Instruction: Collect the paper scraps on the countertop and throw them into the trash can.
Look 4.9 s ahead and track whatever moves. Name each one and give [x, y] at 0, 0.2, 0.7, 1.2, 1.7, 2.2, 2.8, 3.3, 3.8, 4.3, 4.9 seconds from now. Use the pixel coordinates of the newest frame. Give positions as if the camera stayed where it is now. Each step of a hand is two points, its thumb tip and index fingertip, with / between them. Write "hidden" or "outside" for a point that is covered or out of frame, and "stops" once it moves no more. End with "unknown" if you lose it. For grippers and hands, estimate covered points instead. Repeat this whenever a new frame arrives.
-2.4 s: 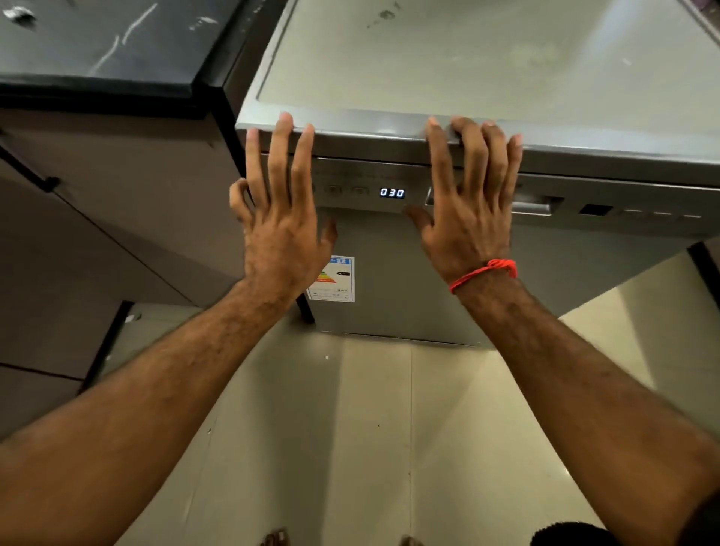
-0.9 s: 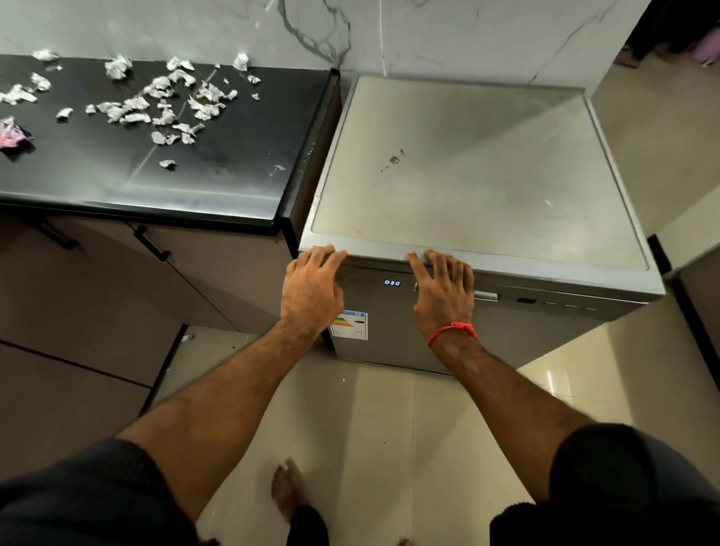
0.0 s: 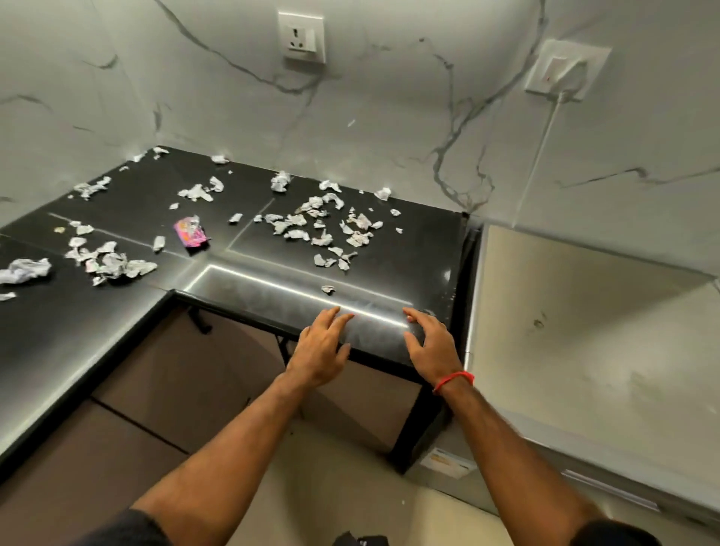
white paper scraps: [324, 225] [324, 225] [324, 225] [315, 226] [301, 218] [303, 221] [295, 221] [287, 219] [281, 224] [228, 234] [215, 233]
left hand: [348, 346]/[350, 310] [335, 334]/[332, 297] [332, 309]/[325, 284] [275, 277]/[275, 255] [235, 263]/[237, 246] [266, 263]/[274, 247] [307, 255]/[310, 233] [259, 249]/[260, 233] [313, 238]/[312, 214] [257, 237]/[267, 225] [292, 226]/[293, 205]
right hand: [408, 336]/[406, 310] [380, 330]/[388, 299] [348, 324]/[350, 297] [329, 269]/[339, 247] [255, 260]/[261, 235] [320, 247]/[329, 230] [326, 231]/[328, 213] [297, 250]/[315, 233] [337, 230]/[353, 217] [337, 226]/[363, 215] [324, 237]/[329, 221]

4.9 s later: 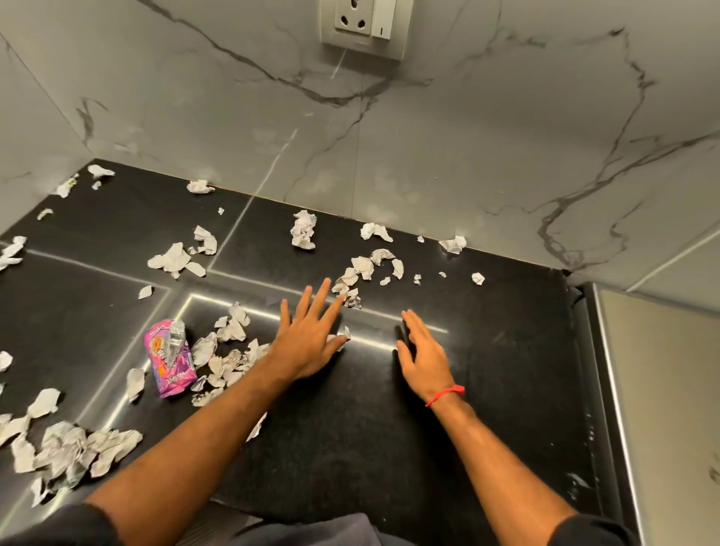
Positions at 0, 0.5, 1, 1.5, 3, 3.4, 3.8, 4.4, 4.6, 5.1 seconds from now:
white paper scraps: [231, 360] [227, 336] [242, 365] [237, 358] [275, 355] [285, 354] [267, 357] [231, 394] [221, 390] [192, 374]
left hand: [349, 331]/[342, 289] [398, 307]/[396, 276] [340, 352]/[335, 320] [319, 307]/[323, 301] [320, 267]/[318, 250] [320, 276]/[312, 263] [267, 363]/[260, 337] [194, 514]/[187, 492] [190, 492]/[188, 467] [97, 469]/[45, 437]
right hand: [398, 344]/[400, 313] [405, 338]/[405, 314] [405, 275]/[422, 251] [369, 312]/[362, 287] [350, 295]/[370, 273] [346, 323]/[358, 296] [298, 367]/[319, 324] [254, 491]/[254, 459] [222, 499]/[217, 476] [243, 395]/[264, 346]

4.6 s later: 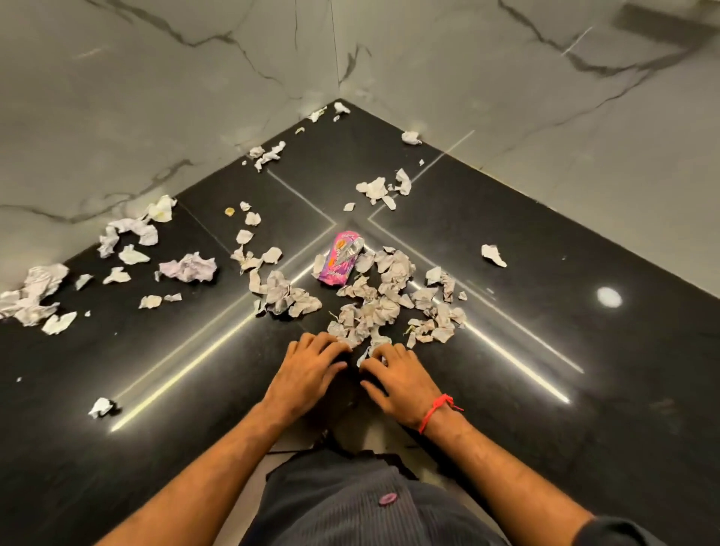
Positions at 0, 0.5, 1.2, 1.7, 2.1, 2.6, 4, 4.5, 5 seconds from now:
white paper scraps: [380, 302] [375, 280] [352, 282] [355, 280] [354, 269] [343, 269] [339, 280] [319, 290] [311, 286]
pink wrapper: [341, 258] [341, 258] [341, 258] [341, 258] [341, 258] [341, 258] [320, 228] [241, 234] [241, 234]
left hand: [343, 360]/[345, 343] [293, 311]/[272, 275] [334, 327]/[318, 281] [344, 327]/[319, 275] [347, 298]/[337, 260] [337, 250]/[330, 218] [303, 249]/[292, 233] [258, 282]/[247, 260] [251, 329]/[223, 294]
right hand: [364, 376]/[363, 360] [403, 310]/[431, 280] [394, 287]/[430, 256] [390, 265]/[417, 243] [376, 291]/[405, 242] [353, 233]/[373, 198] [356, 190]/[356, 177] [300, 223]/[299, 211] [316, 289]/[339, 249]

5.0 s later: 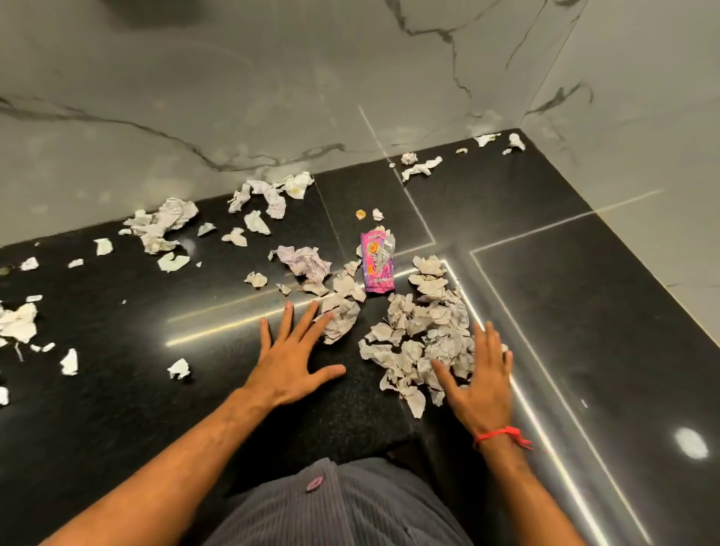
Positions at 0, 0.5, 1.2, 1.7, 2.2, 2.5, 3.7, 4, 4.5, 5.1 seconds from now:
white paper scraps: [414, 335] [345, 321] [326, 310] [344, 327] [347, 324] [347, 324] [353, 314] [353, 316] [332, 320] [324, 324]
pink wrapper: [378, 260] [378, 260] [378, 260] [378, 260] [378, 260] [378, 260] [378, 260] [378, 260] [336, 248] [266, 265]
left hand: [343, 363]/[327, 309] [240, 381]/[201, 341] [305, 360]/[289, 310] [370, 284]/[366, 242] [423, 240]/[420, 207] [433, 213]/[431, 175] [420, 230]/[417, 204] [406, 239]/[400, 233] [326, 265]/[330, 260] [285, 375]/[278, 334]
right hand: [429, 356]/[468, 318] [358, 363]/[387, 306] [358, 317]/[377, 278] [391, 278]/[416, 254] [455, 225]/[472, 206] [473, 188]/[492, 173] [421, 196]/[421, 197] [389, 208]/[385, 196] [381, 234]/[381, 216] [395, 298]/[414, 259]

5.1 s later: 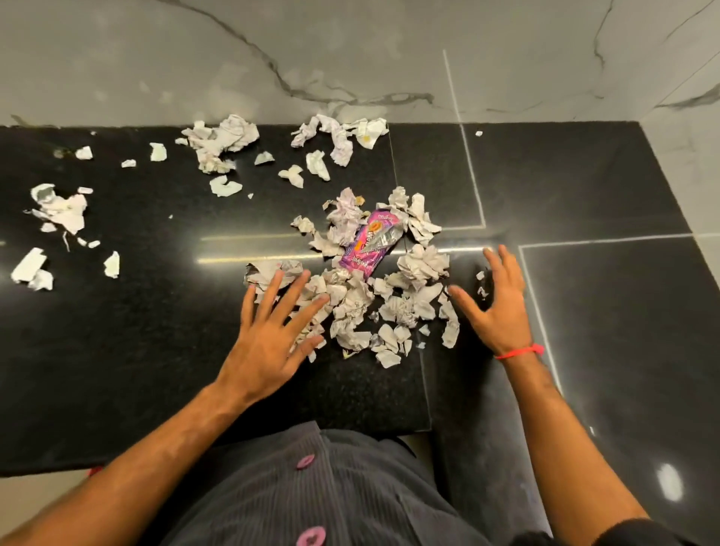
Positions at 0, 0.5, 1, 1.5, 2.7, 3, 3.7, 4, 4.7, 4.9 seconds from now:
white paper scraps: [366, 293] [338, 281] [329, 280] [330, 282] [309, 273] [305, 274] [296, 282] [287, 273] [266, 275] [256, 272]
left hand: [319, 336]/[320, 293] [324, 338]/[303, 281] [335, 379]/[338, 357] [306, 364]/[286, 310] [293, 349]/[291, 316] [285, 358]/[210, 302] [255, 350]/[218, 299] [230, 348]/[208, 289] [124, 294]/[113, 255] [73, 279]/[59, 231]
right hand: [451, 288]/[482, 250] [337, 310]/[364, 269] [356, 367]/[350, 354] [436, 276]/[472, 236] [362, 285]/[367, 263] [377, 218]/[403, 182] [345, 333]/[369, 262] [298, 325]/[322, 267] [135, 306]/[125, 262] [111, 314]/[112, 268]

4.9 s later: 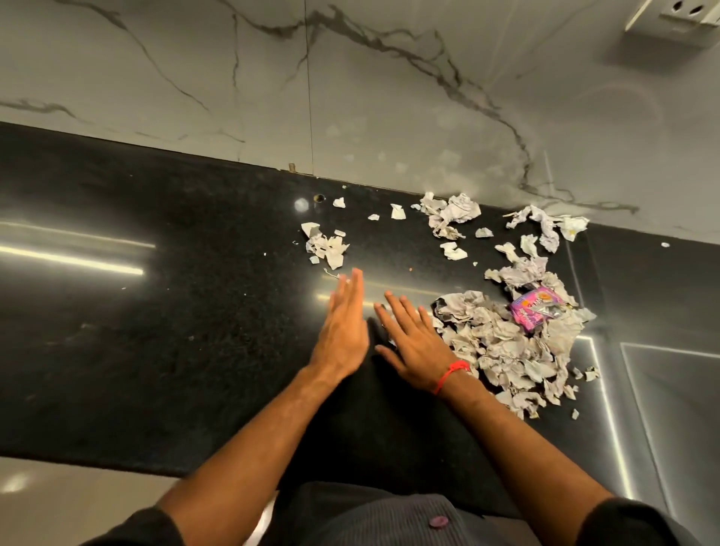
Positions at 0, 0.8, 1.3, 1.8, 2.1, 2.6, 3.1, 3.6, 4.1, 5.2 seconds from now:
white paper scraps: [512, 338] [509, 320] [504, 322] [481, 324] [489, 331] [486, 333] [478, 327] [478, 326] [488, 329] [485, 351]
left hand: [348, 311]/[348, 269] [369, 263]/[365, 237] [413, 229]/[401, 207] [418, 254]/[428, 238] [432, 241]/[429, 229] [465, 226]/[447, 210] [426, 218]/[406, 202] [409, 209]/[388, 192] [485, 243]/[473, 230] [426, 285]/[400, 261]
right hand: [376, 349]/[377, 307] [385, 276]/[392, 243] [429, 273]/[430, 251] [429, 227]/[431, 205] [433, 265]/[430, 248] [552, 242]/[560, 224] [511, 244]/[504, 237] [518, 222]/[516, 217] [504, 250]/[493, 238] [553, 295]/[559, 279]

